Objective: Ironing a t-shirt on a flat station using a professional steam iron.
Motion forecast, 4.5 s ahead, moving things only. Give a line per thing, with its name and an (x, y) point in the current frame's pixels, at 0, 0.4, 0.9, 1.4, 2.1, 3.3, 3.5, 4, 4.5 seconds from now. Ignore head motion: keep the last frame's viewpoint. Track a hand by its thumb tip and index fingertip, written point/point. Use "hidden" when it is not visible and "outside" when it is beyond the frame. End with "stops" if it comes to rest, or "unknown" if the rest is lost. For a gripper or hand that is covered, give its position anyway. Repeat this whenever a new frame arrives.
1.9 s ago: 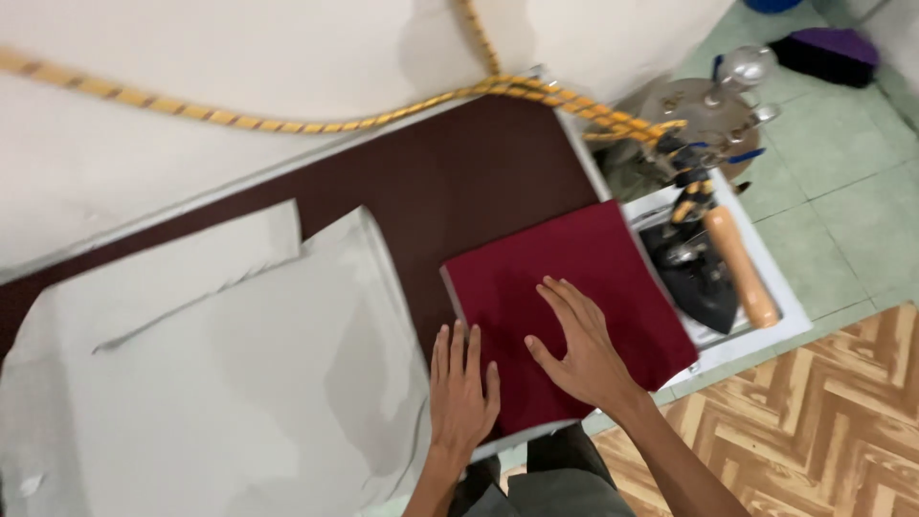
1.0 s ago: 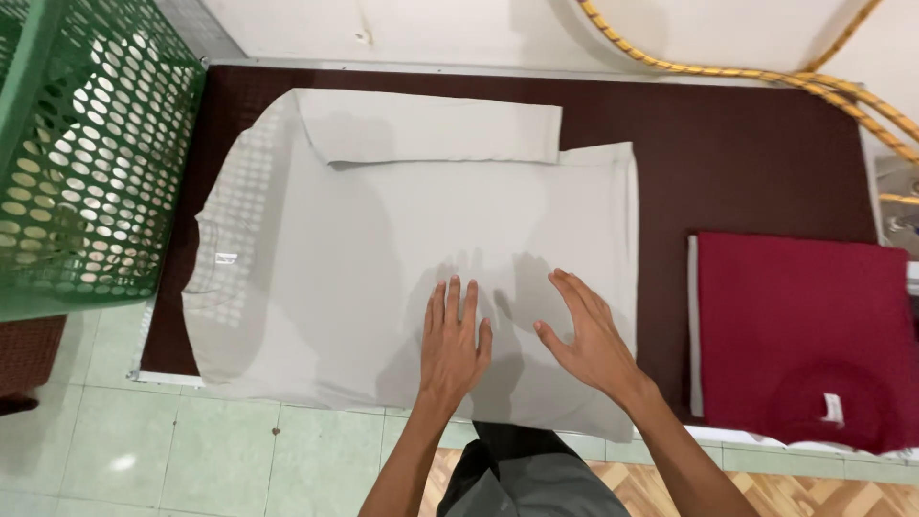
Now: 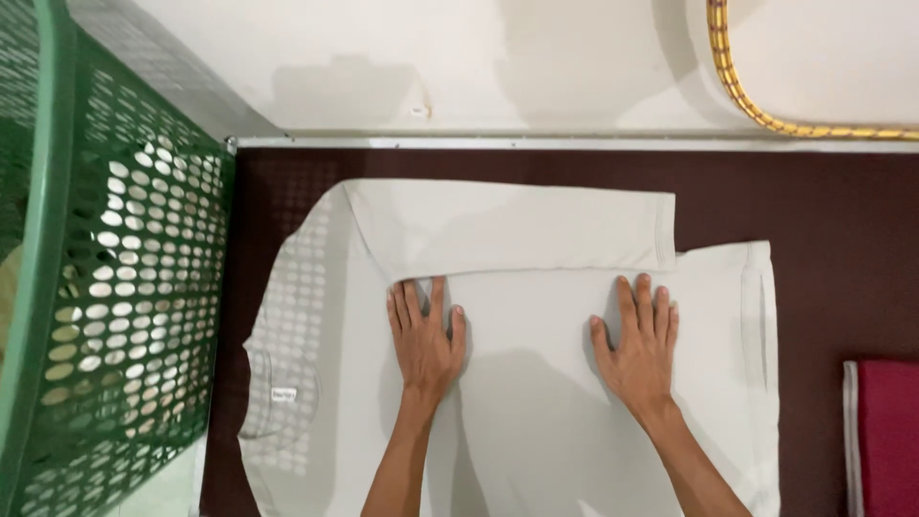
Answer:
light grey long-sleeved t-shirt: (510, 373) (535, 340) (536, 300) (518, 257) (517, 266) (507, 297) (518, 303) (530, 313) (528, 317)
left hand: (456, 310)/(434, 276) (458, 275)/(434, 262) (452, 264)/(442, 252) (430, 213)/(425, 192) (431, 188)/(424, 166) (445, 350)/(443, 306) (440, 361)/(438, 316) (508, 411)/(513, 362) (602, 431)/(610, 375)
right hand: (596, 321)/(626, 280) (625, 289)/(646, 271) (642, 256)/(647, 247) (622, 204)/(629, 188) (621, 189)/(628, 177) (609, 324)/(627, 283) (643, 341)/(665, 300) (679, 390)/(700, 348) (745, 413)/(766, 377)

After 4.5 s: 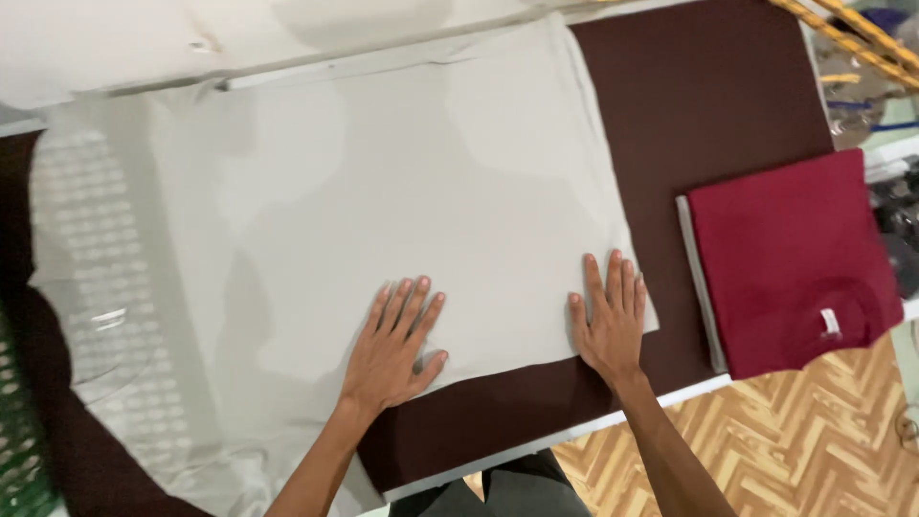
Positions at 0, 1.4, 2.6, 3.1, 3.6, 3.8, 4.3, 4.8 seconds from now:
light grey long-sleeved t-shirt: (337, 251) (350, 242) (290, 273) (258, 340) (219, 364) (215, 363) (215, 371) (233, 352)
left hand: (443, 349)/(440, 292) (535, 334)/(538, 290) (284, 438)/(261, 402) outside/(185, 484) outside/(237, 494) (244, 516)/(255, 506) outside/(243, 514) (246, 505)/(243, 499)
right hand: (575, 295)/(591, 257) (597, 294)/(600, 255) (426, 357)/(441, 311) (275, 480)/(268, 437) (281, 508)/(285, 496) (284, 501)/(293, 490) outside/(347, 505) (427, 472)/(437, 457)

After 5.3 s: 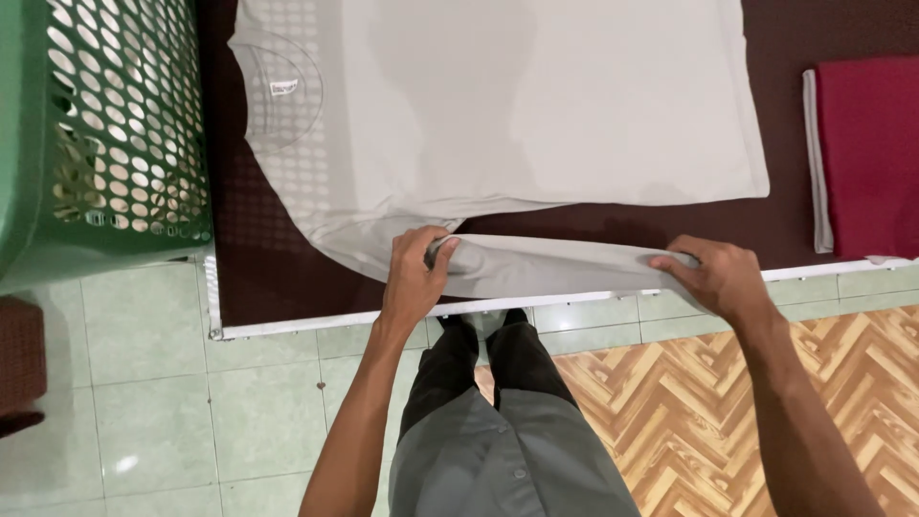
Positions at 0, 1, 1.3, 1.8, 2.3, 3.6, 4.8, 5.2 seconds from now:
light grey long-sleeved t-shirt: (495, 122) (495, 120) (485, 117) (470, 133) (459, 130) (460, 133) (475, 129) (483, 122)
left hand: (455, 244)/(448, 234) (444, 234)/(421, 222) (394, 271)/(369, 264) (347, 281)/(345, 291) (341, 292)/(336, 284) (343, 292)/(336, 282) (437, 240)/(438, 229) (422, 228)/(437, 218)
right hand: (652, 267)/(664, 256) (639, 211)/(656, 200) (567, 220)/(571, 201) (426, 251)/(429, 237) (414, 250)/(411, 244) (386, 229)/(400, 202) (622, 234)/(646, 215) (679, 218)/(700, 224)

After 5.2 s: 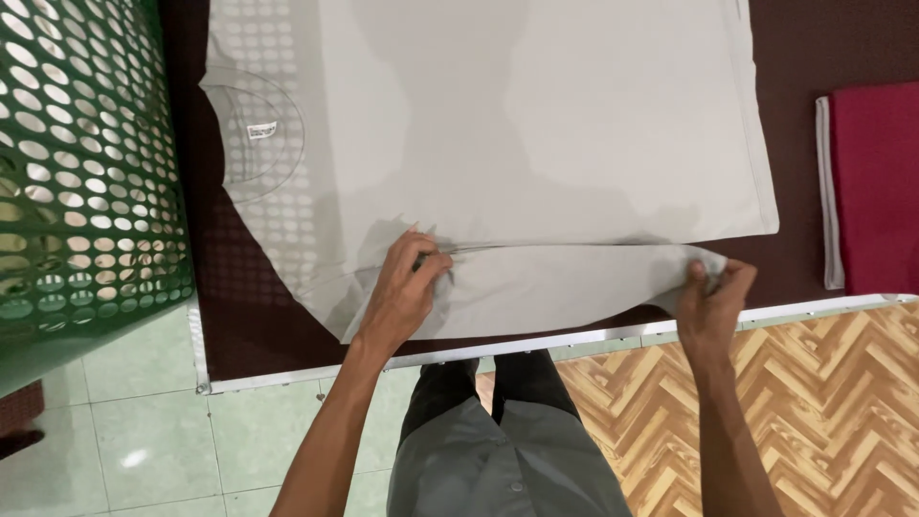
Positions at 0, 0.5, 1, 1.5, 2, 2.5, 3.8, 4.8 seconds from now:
light grey long-sleeved t-shirt: (491, 151) (490, 154) (500, 152) (509, 152) (513, 165) (510, 172) stops
left hand: (427, 272)/(444, 264) (434, 255)/(428, 216) (418, 234)/(404, 228) (416, 281)/(407, 250) (376, 332)/(343, 298) (352, 309)/(310, 277) (499, 307)/(487, 257) (602, 304)/(588, 254)
right hand: (693, 260)/(714, 264) (690, 232)/(718, 226) (595, 254)/(621, 225) (510, 281)/(517, 235) (411, 294)/(413, 241) (404, 310)/(407, 257) (566, 299)/(588, 254) (664, 302)/(697, 261)

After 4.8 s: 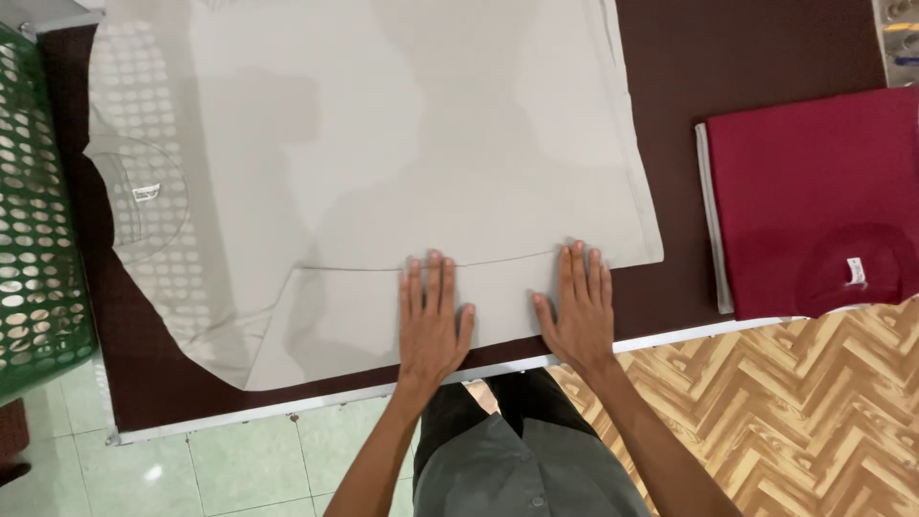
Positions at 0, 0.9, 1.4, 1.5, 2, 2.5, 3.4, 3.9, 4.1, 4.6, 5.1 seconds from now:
left hand: (471, 306)/(448, 261) (432, 319)/(416, 277) (356, 336)/(334, 292) (349, 338)/(327, 294) (366, 330)/(355, 288) (408, 334)/(394, 288) (566, 259)/(545, 214) (644, 239)/(638, 189) (678, 225)/(671, 173) (781, 196)/(780, 138) (811, 199)/(806, 150)
right hand: (537, 295)/(566, 250) (474, 309)/(487, 262) (449, 314)/(457, 271) (447, 314)/(460, 270) (424, 325)/(429, 281) (468, 320)/(481, 274) (591, 256)/(603, 212) (657, 238)/(691, 196) (699, 224)/(745, 182) (816, 195)/(882, 145) outside

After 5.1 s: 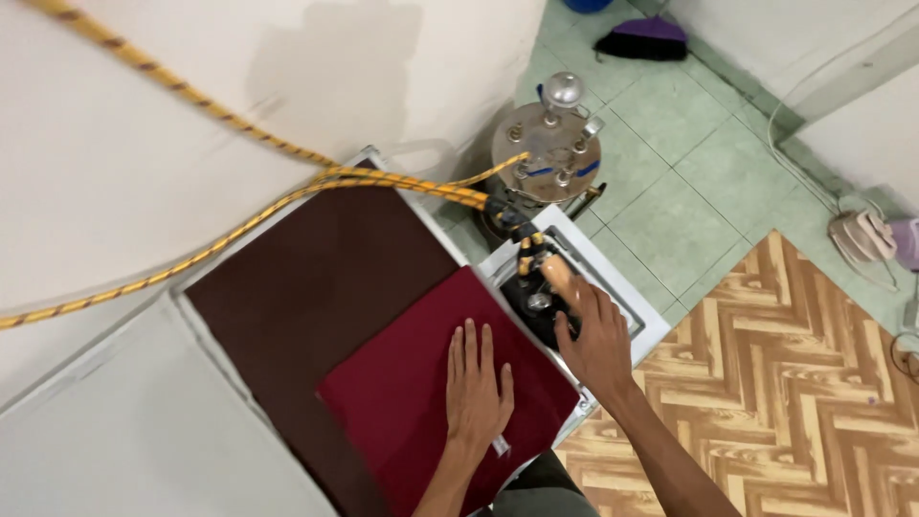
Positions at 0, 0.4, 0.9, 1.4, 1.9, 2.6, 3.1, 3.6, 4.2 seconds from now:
black steam iron with wooden handle: (549, 299) (550, 281) (553, 275) (551, 279) (549, 280) (511, 304) (447, 363) (402, 420) outside
left hand: (505, 365)/(481, 328) (510, 346)/(488, 314) (512, 342)/(492, 309) (511, 345)/(490, 312) (507, 348)/(487, 315) (463, 377)/(439, 345) (395, 435)/(366, 408) outside/(293, 506) outside
right hand: (559, 316)/(580, 278) (544, 283)/(555, 290) (545, 284)/(561, 298) (542, 291)/(565, 299) (540, 291)/(559, 302) (495, 307)/(514, 318) (425, 364)/(447, 372) (376, 417)/(400, 419) outside

